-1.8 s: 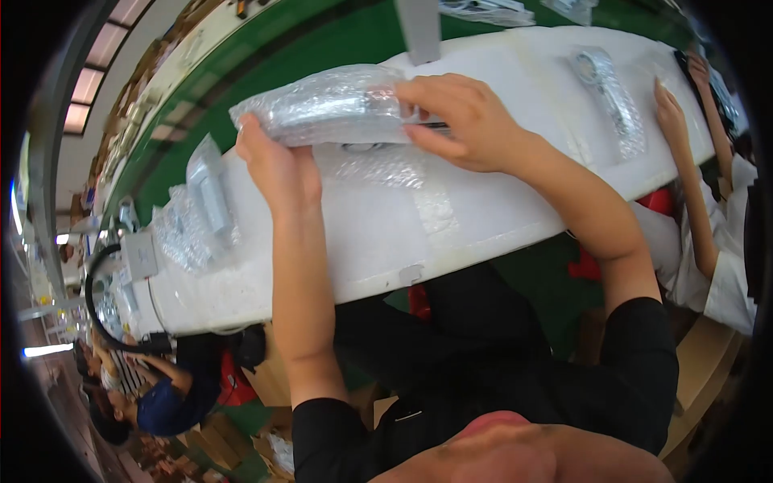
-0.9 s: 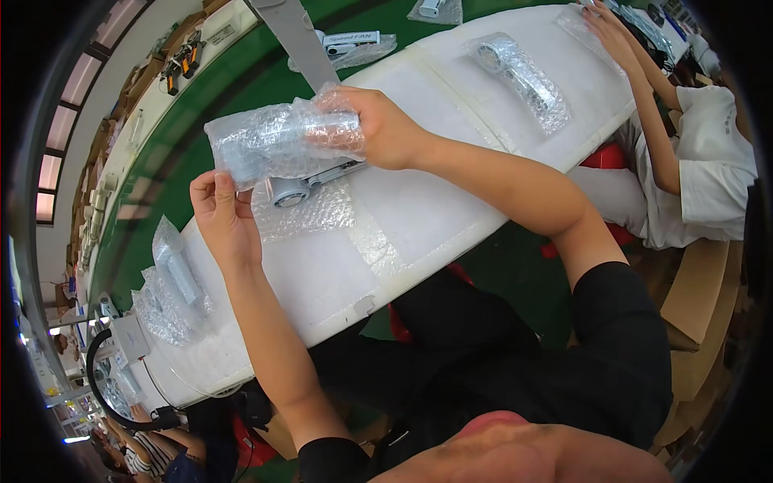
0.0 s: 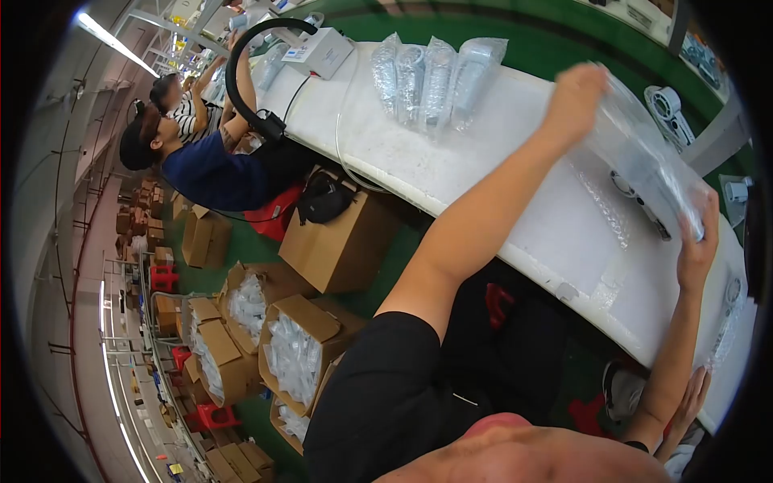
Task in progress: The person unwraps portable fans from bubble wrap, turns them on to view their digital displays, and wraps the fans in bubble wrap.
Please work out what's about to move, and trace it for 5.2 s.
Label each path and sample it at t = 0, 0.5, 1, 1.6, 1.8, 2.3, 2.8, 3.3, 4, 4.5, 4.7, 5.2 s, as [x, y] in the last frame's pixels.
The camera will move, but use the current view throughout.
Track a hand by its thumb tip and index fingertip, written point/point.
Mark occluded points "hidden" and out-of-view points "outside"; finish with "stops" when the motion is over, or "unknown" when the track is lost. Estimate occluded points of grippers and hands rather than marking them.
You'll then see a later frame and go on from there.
light blue handheld fan: [646, 167] [716, 187] [683, 171] [621, 91] [632, 105] [637, 117] [646, 156] [643, 157] [644, 170] stops
light blue handheld fan: [640, 203] [640, 203] [640, 203] [640, 203] [644, 188] [710, 186] [696, 186] [683, 195] [681, 191] [679, 190] [678, 186] [672, 184]
clear bubble wrap bag: [634, 151] [555, 171] [552, 139] stops
left hand: [597, 71]/[604, 90] [549, 102]/[553, 77] [646, 163]/[648, 130] [637, 108]/[631, 87] [634, 120]/[633, 99] [645, 149]/[645, 114] [645, 188]/[655, 159] [643, 192]/[652, 169] [647, 205]/[652, 186] [641, 206]/[651, 185] [639, 203]/[651, 187] [634, 202]/[651, 181]
right hand: [685, 215]/[691, 196] [727, 208]/[708, 179] [702, 200]/[682, 175] [660, 209]/[672, 184] [649, 212]/[658, 187] [698, 197]/[697, 174] [682, 206]/[690, 171] [672, 218]/[677, 173] [673, 217]/[676, 172] [670, 215]/[673, 172] [668, 213]/[674, 173] [662, 208]/[669, 172]

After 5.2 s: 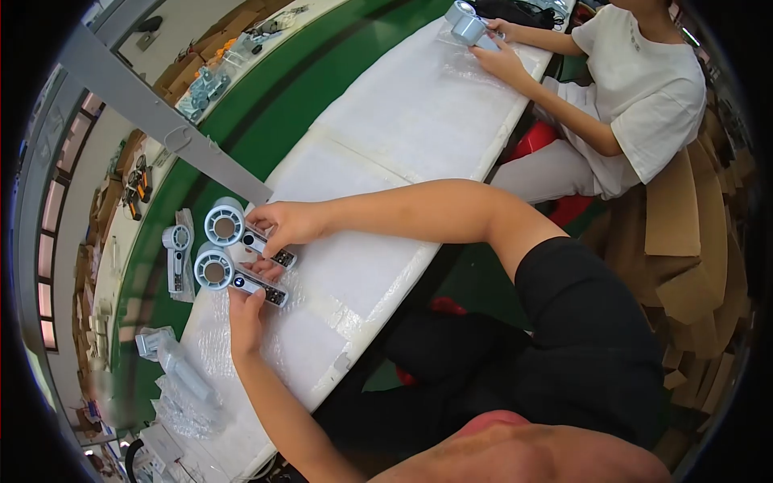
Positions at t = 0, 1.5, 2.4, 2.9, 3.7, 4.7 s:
right hand: [270, 255]/[243, 235] [274, 258]/[243, 235] [271, 259]/[246, 238] [274, 260]/[241, 240] [281, 266]/[247, 243] [284, 274]/[253, 251]

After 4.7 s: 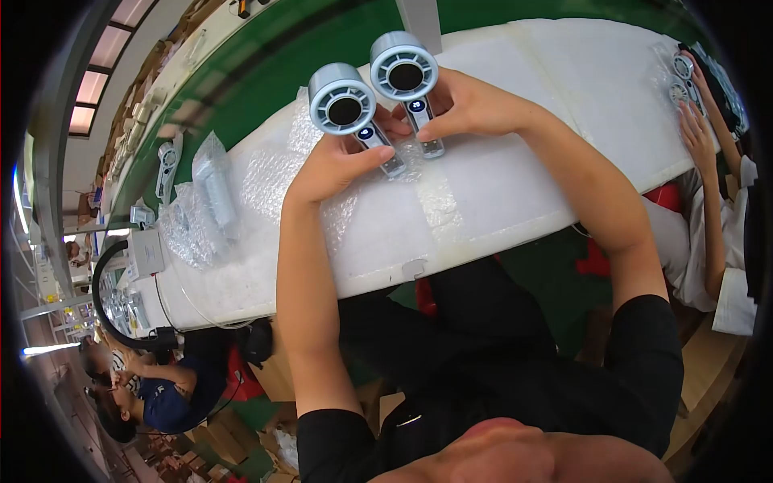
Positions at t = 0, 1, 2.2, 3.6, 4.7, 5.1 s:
light blue handheld fan: [360, 124] [372, 125] [188, 150] [271, 139] [168, 164] [193, 150]
light blue handheld fan: [413, 97] [411, 99] [384, 96] [337, 69] [254, 52] [254, 52]
clear bubble wrap bag: [273, 185] [273, 185] [273, 185] [273, 185] [285, 161] [232, 123]
clear bubble wrap bag: [384, 157] [384, 157] [384, 157] [342, 85] [257, 48] [257, 48]
left hand: [392, 155]/[392, 113] [391, 158]/[392, 113] [308, 111]/[280, 95] [281, 154]/[272, 150] [234, 124]/[213, 135] [260, 118]/[244, 118]
right hand: [426, 140]/[399, 94] [424, 141]/[400, 100] [411, 126]/[403, 78] [345, 99]/[346, 60] [259, 131]/[251, 130] [240, 101]/[240, 97]

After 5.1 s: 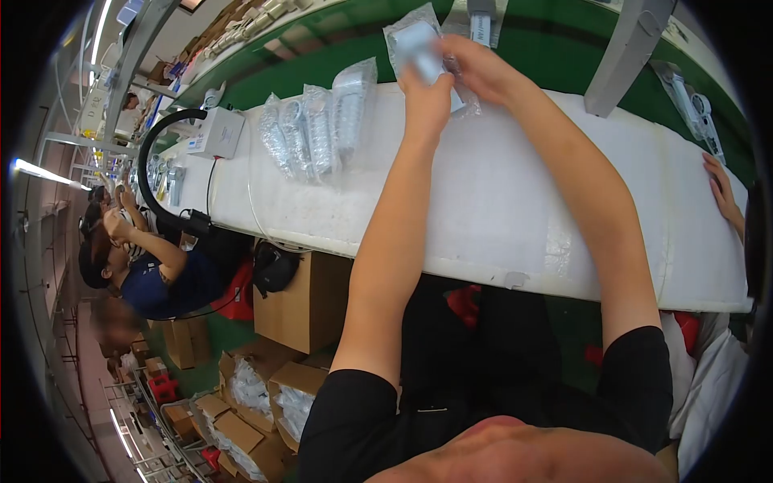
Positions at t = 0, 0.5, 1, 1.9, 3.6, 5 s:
light blue handheld fan: [425, 60] [530, 20] [544, 28] [307, 48] stops
clear bubble wrap bag: [432, 63] [526, 49] [584, 26] [329, 52] stops
left hand: [448, 75]/[421, 65] [439, 157]/[376, 147] outside outside [315, 469]/outside [454, 70]/[481, 71]
right hand: [439, 49]/[432, 45] [517, 31]/[544, 13] [537, 35]/[554, 11] [513, 89]/[503, 66] [515, 91]/[505, 69] [490, 78]/[479, 74]

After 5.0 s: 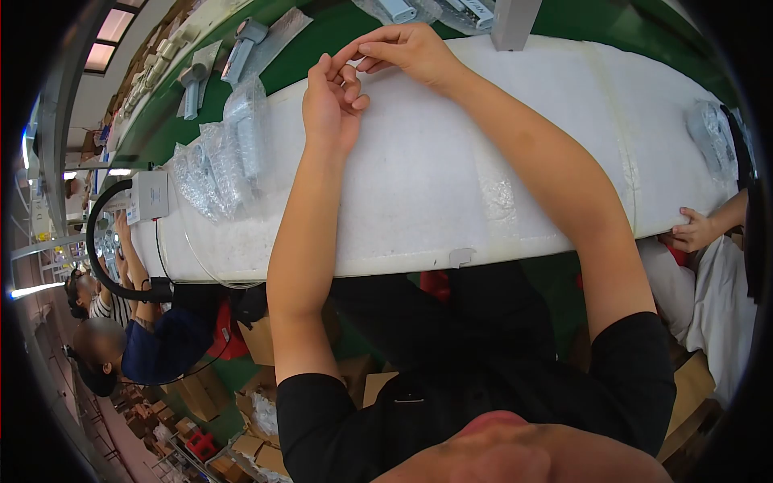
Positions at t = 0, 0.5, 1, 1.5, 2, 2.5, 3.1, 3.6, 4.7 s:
light blue handheld fan: [248, 133] [248, 133] [248, 133] [250, 131] [266, 117] [320, 102] [321, 95] [322, 91] [330, 104]
clear bubble wrap bag: [248, 128] [248, 128] [248, 128] [250, 126] [265, 118] [311, 111] [313, 104] [326, 101] [346, 108]
left hand: [325, 58]/[356, 48] [334, 58]/[363, 47] [342, 56]/[363, 51] [263, 112]/[241, 88] [291, 102]/[263, 87] [365, 90]/[340, 58] [364, 85]/[335, 49] [354, 98]/[312, 43] [373, 108]/[351, 49]
right hand: [366, 52]/[354, 52] [371, 45]/[362, 48] [377, 38]/[370, 43] [365, 58]/[366, 56] [393, 57]/[391, 61] [407, 33]/[390, 34] [363, 37]/[367, 48] [344, 35]/[360, 34] [350, 28]/[349, 26]

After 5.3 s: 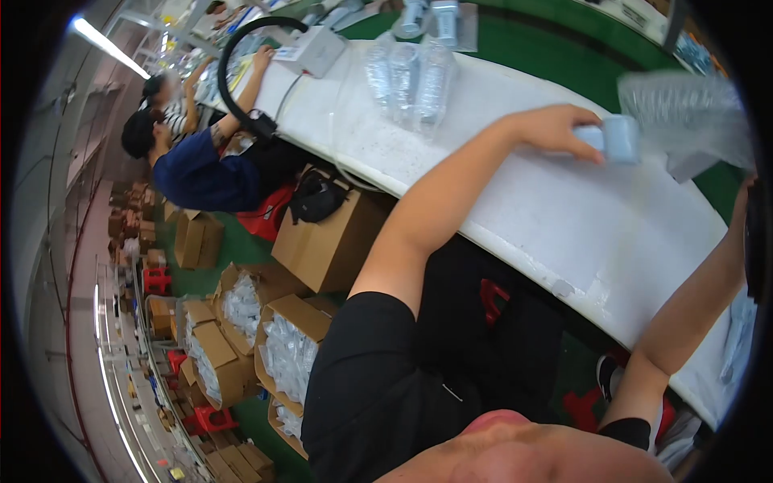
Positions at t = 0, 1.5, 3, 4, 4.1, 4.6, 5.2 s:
light blue handheld fan: [598, 138] [588, 113] stops
clear bubble wrap bag: [688, 115] [628, 220] stops
light blue handheld fan: [434, 83] [469, 64] [631, 153] [619, 136] [618, 132] [621, 153] [605, 142]
clear bubble wrap bag: [434, 86] [471, 67] [638, 158] [623, 137] [621, 131] [625, 145] [713, 160]
left hand: [598, 169]/[599, 143] [483, 63]/[469, 25] [597, 111]/[612, 84] [605, 104]/[603, 72] [611, 141]/[611, 94] [608, 184]/[618, 152] [605, 161]/[602, 149]

